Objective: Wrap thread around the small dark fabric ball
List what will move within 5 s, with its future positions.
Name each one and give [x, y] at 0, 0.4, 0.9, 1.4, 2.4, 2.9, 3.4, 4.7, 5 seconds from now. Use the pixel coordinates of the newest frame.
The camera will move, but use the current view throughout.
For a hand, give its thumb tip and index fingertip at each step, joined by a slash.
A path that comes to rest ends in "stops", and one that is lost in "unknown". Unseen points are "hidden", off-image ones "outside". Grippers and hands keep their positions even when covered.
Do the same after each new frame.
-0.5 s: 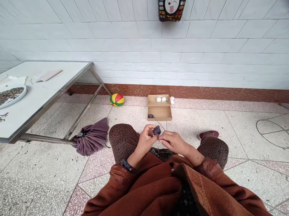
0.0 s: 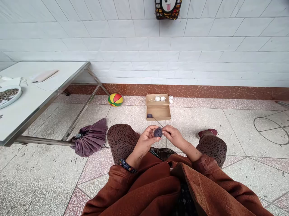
small dark thread-wrapped ball: [158, 132] [156, 130] [157, 131] [165, 139] [160, 136] [155, 131] [159, 136] [150, 87] [156, 91]
left hand: [161, 138]/[158, 128] [160, 134]/[155, 128] [160, 135]/[156, 131] [165, 142]/[163, 131] [161, 137]/[158, 132] [156, 134]/[151, 130] [161, 139]/[156, 133] [152, 88]/[147, 86] [157, 93]/[153, 90]
right hand: [162, 131]/[162, 134] [160, 138]/[159, 140] [160, 139]/[160, 140] [162, 129]/[163, 132] [158, 133]/[158, 134] [159, 135]/[159, 138] [158, 131]/[157, 131] [153, 95]/[153, 98] [157, 87]/[156, 90]

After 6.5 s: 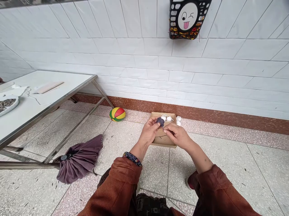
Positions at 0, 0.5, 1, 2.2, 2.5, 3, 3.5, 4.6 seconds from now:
small dark thread-wrapped ball: [160, 122] [169, 131] [161, 123] [162, 125] [163, 125] [163, 127] [168, 132] [156, 120]
left hand: [162, 123]/[159, 119] [170, 135]/[167, 127] [162, 125]/[160, 119] [164, 127]/[164, 121] [165, 128]/[165, 120] [166, 131]/[162, 123] [169, 134]/[168, 126] [157, 122]/[155, 118]
right hand: [165, 131]/[163, 133] [171, 124]/[170, 126] [166, 129]/[165, 131] [168, 128]/[166, 131] [168, 130]/[166, 132] [168, 132]/[171, 135] [171, 126]/[171, 128] [168, 137]/[171, 141]

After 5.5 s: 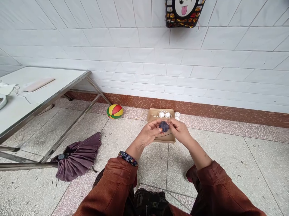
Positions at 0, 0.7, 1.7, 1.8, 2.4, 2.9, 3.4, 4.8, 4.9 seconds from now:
small dark thread-wrapped ball: [164, 127] [166, 129] [163, 126] [164, 128] [159, 121] [166, 130] [158, 121] [167, 129] [166, 128]
left hand: [163, 130]/[165, 121] [167, 135]/[169, 127] [165, 130]/[164, 123] [167, 133]/[166, 123] [160, 125]/[161, 118] [166, 134]/[169, 121] [159, 123]/[157, 119] [168, 134]/[169, 122] [167, 132]/[168, 120]
right hand: [167, 124]/[166, 127] [170, 123]/[168, 125] [165, 129]/[165, 131] [166, 126]/[166, 129] [164, 128]/[163, 131] [169, 122]/[168, 125] [164, 128]/[161, 130] [169, 122]/[169, 124] [169, 122]/[169, 125]

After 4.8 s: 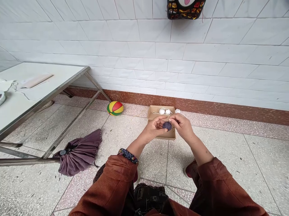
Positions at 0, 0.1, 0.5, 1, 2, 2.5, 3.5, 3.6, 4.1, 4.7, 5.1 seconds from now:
small dark thread-wrapped ball: [167, 126] [166, 125] [161, 119] [166, 125] [159, 116] [167, 125] [169, 128] [167, 125] [161, 121] [164, 122] [162, 124]
left hand: [168, 131]/[169, 119] [167, 130]/[168, 117] [161, 122]/[162, 116] [169, 129]/[169, 121] [161, 121]/[160, 112] [166, 128]/[169, 118] [168, 133]/[167, 124] [167, 130]/[164, 122] [162, 126]/[160, 119] [164, 126]/[161, 119] [163, 130]/[162, 123]
right hand: [170, 119]/[169, 121] [170, 119]/[169, 122] [166, 122]/[164, 125] [169, 121]/[168, 124] [162, 128]/[162, 131] [171, 118]/[171, 121] [171, 118]/[171, 121] [169, 121]/[168, 123] [166, 126]/[165, 127] stops

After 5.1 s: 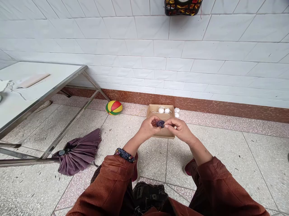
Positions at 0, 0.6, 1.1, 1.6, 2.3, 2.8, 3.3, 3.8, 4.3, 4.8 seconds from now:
small dark thread-wrapped ball: [161, 124] [157, 118] [166, 127] [158, 119] [159, 118] [166, 127] [160, 121] [162, 122] [162, 124] [161, 121]
left hand: [162, 129]/[160, 123] [158, 121]/[154, 116] [166, 133]/[164, 125] [159, 122]/[155, 117] [160, 122]/[156, 116] [165, 132]/[164, 125] [161, 125]/[158, 119] [162, 126]/[159, 119] [162, 128]/[161, 122] [161, 125]/[158, 118]
right hand: [165, 125]/[165, 127] [161, 129]/[159, 131] [168, 119]/[168, 122] [160, 129]/[160, 132] [163, 125]/[162, 127] [168, 120]/[168, 123] [162, 127]/[161, 129] [165, 123]/[164, 125] [166, 123]/[164, 125] [163, 125]/[163, 128]

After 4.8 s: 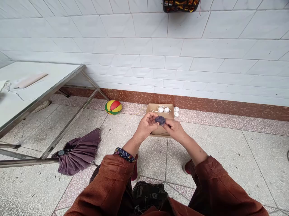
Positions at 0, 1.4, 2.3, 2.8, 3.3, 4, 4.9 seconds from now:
small dark thread-wrapped ball: [160, 121] [158, 120] [164, 126] [158, 119] [159, 120] [161, 119] [164, 123]
left hand: [160, 124]/[157, 117] [160, 124]/[157, 118] [164, 131]/[162, 124] [160, 123]/[156, 117] [159, 123]/[157, 118] [162, 122]/[160, 116] [164, 126]/[164, 118]
right hand: [162, 124]/[162, 128] [163, 125]/[160, 126] [167, 120]/[167, 123] [161, 127]/[160, 128] [164, 123]/[164, 125] [163, 121]/[166, 127] [166, 121]/[164, 124]

